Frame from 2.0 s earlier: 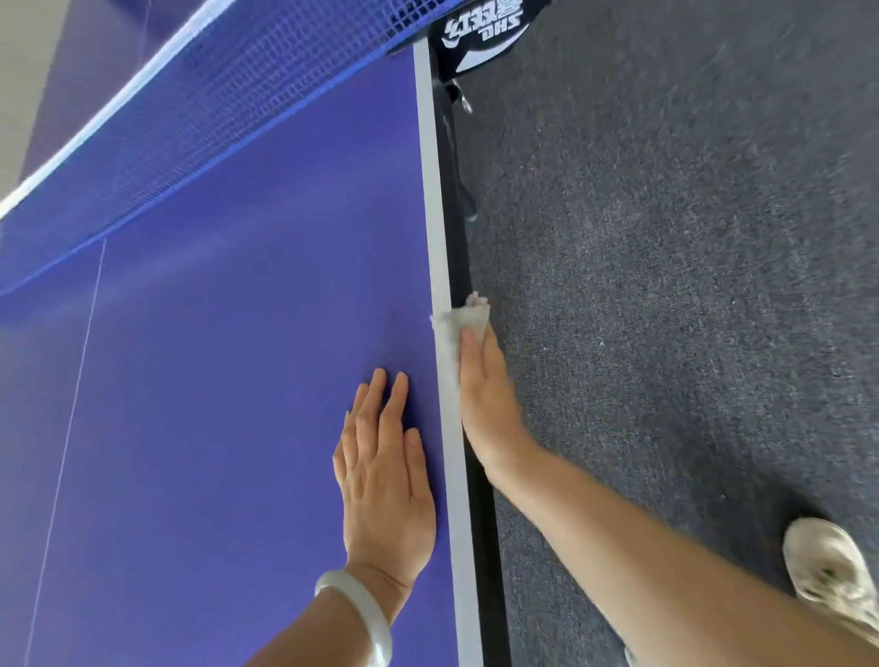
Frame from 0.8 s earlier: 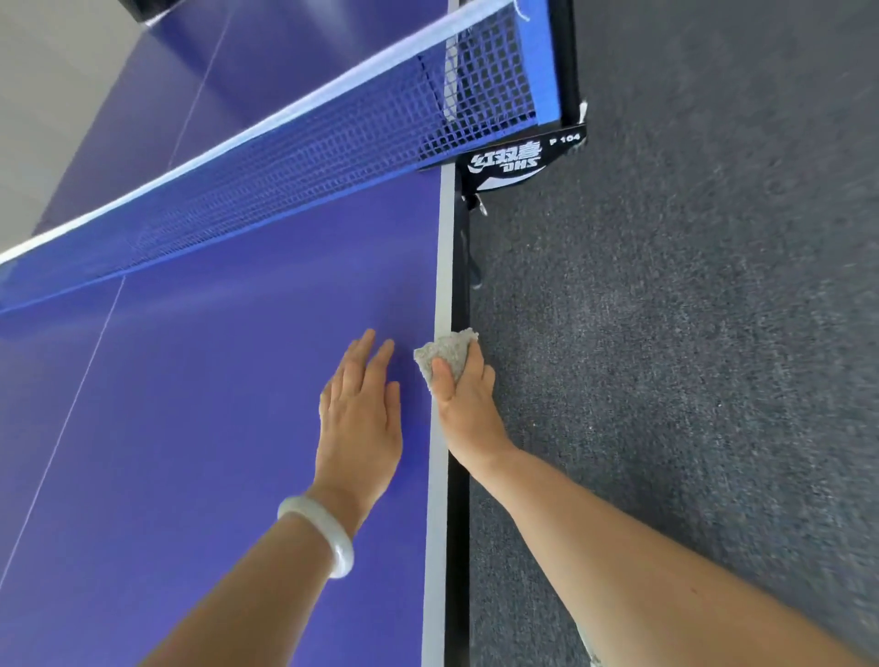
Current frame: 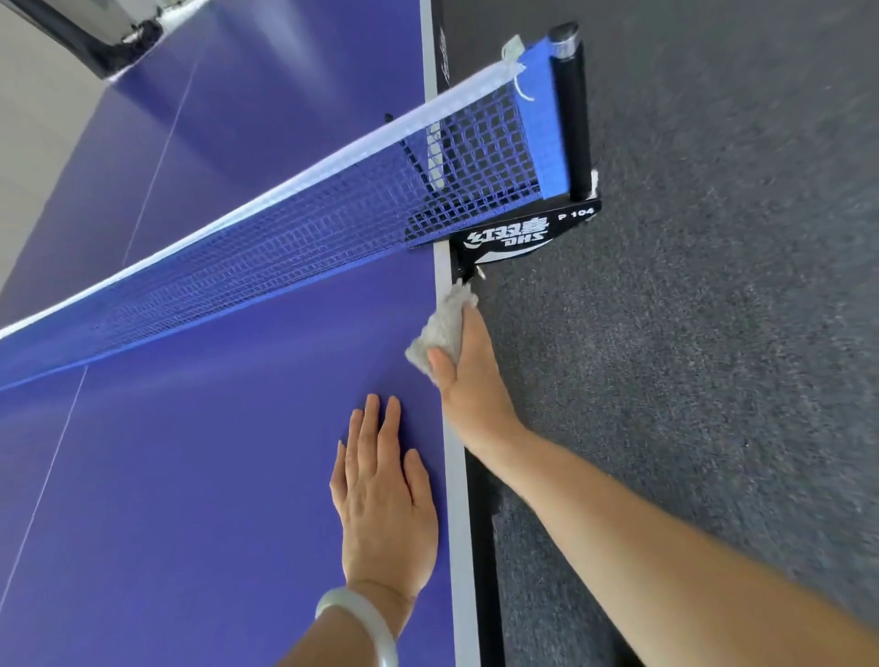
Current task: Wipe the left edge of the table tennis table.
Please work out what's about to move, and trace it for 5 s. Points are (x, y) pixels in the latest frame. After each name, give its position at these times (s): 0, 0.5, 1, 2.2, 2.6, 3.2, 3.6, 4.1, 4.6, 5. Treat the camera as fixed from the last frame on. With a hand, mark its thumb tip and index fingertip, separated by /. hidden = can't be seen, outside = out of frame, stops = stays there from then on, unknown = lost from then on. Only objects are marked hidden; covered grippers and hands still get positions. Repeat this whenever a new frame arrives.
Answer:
small gray cleaning cloth: (442, 330) (446, 369) (449, 331) (468, 578) (464, 572) (472, 656) outside outside outside outside
left hand: (403, 455)/(387, 397) (403, 455)/(386, 399) (396, 453)/(385, 401) outside outside outside outside outside outside outside
right hand: (432, 347)/(463, 305) (435, 386)/(476, 343) (438, 334)/(472, 319) (459, 602)/(497, 536) (455, 589)/(496, 522) outside/(502, 600) outside outside outside outside

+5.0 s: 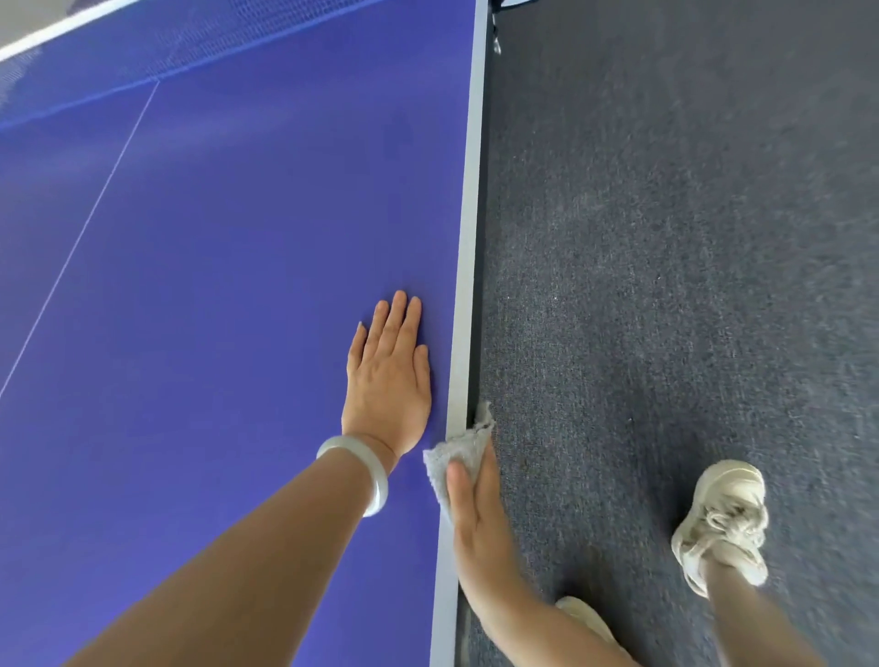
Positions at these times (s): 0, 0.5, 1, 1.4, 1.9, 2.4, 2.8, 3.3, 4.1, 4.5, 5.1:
small gray cleaning cloth: (459, 454) (458, 445) (455, 446) (453, 488) (471, 563) (465, 599) outside outside outside outside outside
left hand: (414, 346)/(408, 298) (413, 345)/(408, 299) (418, 481)/(418, 428) (406, 625)/(389, 541) (404, 620)/(391, 540) (399, 610)/(390, 540) (397, 611)/(389, 540) (402, 606)/(391, 538) outside outside outside
right hand: (456, 456)/(480, 410) (446, 448)/(468, 405) (440, 455)/(472, 416) (443, 505)/(481, 457) (482, 548)/(471, 507) (479, 576)/(460, 546) outside outside outside outside outside

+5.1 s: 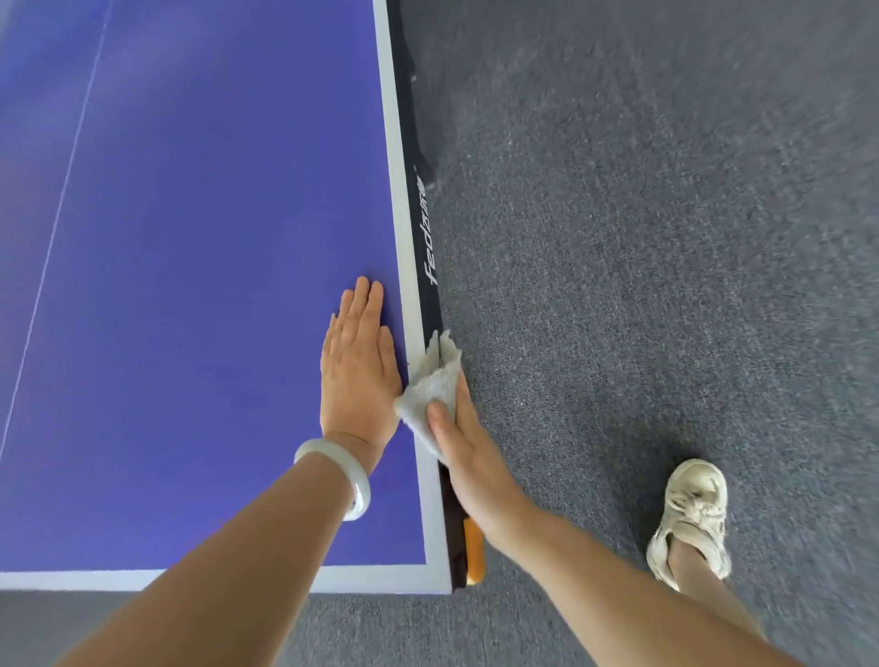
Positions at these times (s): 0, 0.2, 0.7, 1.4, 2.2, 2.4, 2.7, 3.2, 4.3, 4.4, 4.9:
small gray cleaning cloth: (431, 389) (421, 266) (517, 260) outside outside outside outside outside outside outside outside
left hand: (373, 330)/(369, 286) (374, 329)/(369, 286) (375, 332)/(371, 287) outside outside outside outside outside outside stops
right hand: (427, 396)/(445, 346) (420, 267)/(421, 247) (525, 228)/(491, 248) outside outside outside outside outside outside outside outside

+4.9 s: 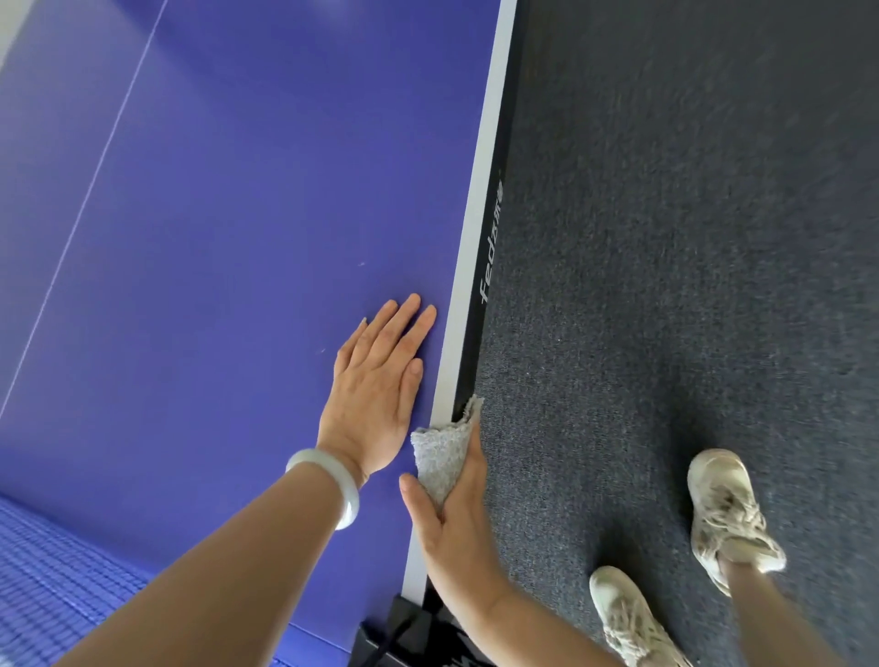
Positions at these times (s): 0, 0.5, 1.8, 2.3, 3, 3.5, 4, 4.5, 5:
small gray cleaning cloth: (444, 451) (433, 441) (469, 265) (473, 240) (492, 94) (486, 152) (486, 156) (493, 119) (495, 116)
left hand: (410, 359)/(425, 311) (410, 356)/(426, 309) (411, 357)/(426, 311) (413, 321)/(427, 298) (427, 205)/(418, 172) (425, 210)/(416, 173) (427, 208)/(415, 176) (426, 182)/(421, 175) (458, 29)/(448, 19)
right hand: (401, 473)/(474, 411) (415, 456)/(474, 398) (458, 268)/(495, 248) (457, 245)/(498, 227) (472, 95)/(514, 83) (473, 143)/(510, 139) (471, 142)/(504, 150) (477, 98)/(507, 115) (475, 104)/(503, 105)

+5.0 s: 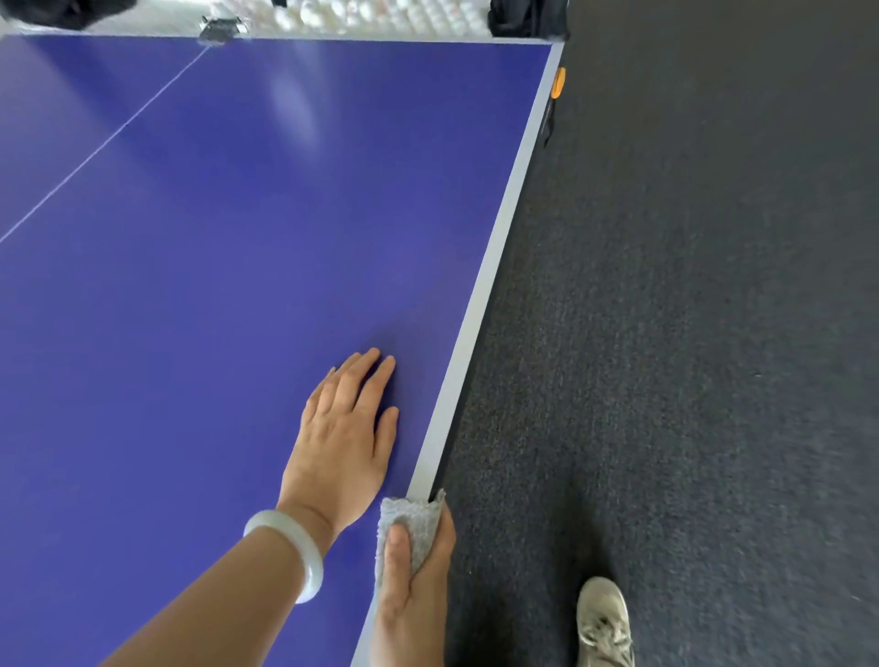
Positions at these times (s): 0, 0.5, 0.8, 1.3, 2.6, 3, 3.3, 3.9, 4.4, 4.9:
small gray cleaning cloth: (409, 528) (445, 414) (445, 409) (447, 405) (482, 282) (511, 188) (489, 251) (498, 229) (520, 156) (522, 142)
left hand: (387, 406)/(384, 363) (390, 407)/(384, 365) (389, 408)/(384, 366) (386, 408)/(382, 364) (454, 243)/(453, 210) (455, 241)/(454, 214) (455, 241)/(454, 214) (451, 247)/(448, 220) (473, 207)/(463, 204) (498, 129)/(491, 118)
right hand: (383, 531)/(427, 486) (433, 410)/(455, 399) (437, 405)/(453, 394) (432, 396)/(459, 388) (474, 271)/(495, 277) (502, 178)/(527, 189) (473, 236)/(509, 241) (484, 215)/(505, 224) (514, 142)/(526, 159) (514, 124)/(532, 142)

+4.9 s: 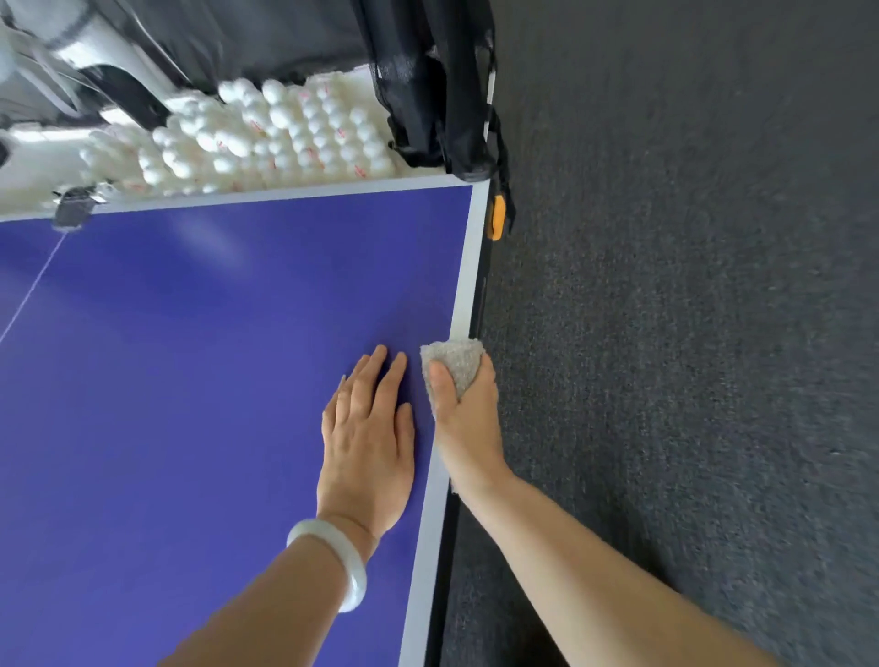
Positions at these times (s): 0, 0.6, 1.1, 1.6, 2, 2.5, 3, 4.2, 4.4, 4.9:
small gray cleaning cloth: (452, 364) (466, 258) (478, 216) (472, 298) (453, 381) (467, 326) (449, 445) outside (457, 604) outside
left hand: (401, 403)/(397, 357) (402, 403)/(399, 360) (401, 404)/(398, 361) (401, 404)/(397, 360) (400, 404)/(396, 361) (400, 406)/(394, 360) (395, 409)/(394, 367) outside/(350, 616) outside/(347, 618) outside/(347, 614)
right hand: (431, 360)/(471, 343) (454, 260)/(488, 238) (470, 215)/(491, 232) (458, 297)/(497, 304) (440, 381)/(485, 356) (453, 324)/(484, 318) (431, 453)/(471, 422) outside (452, 605)/(428, 574) outside

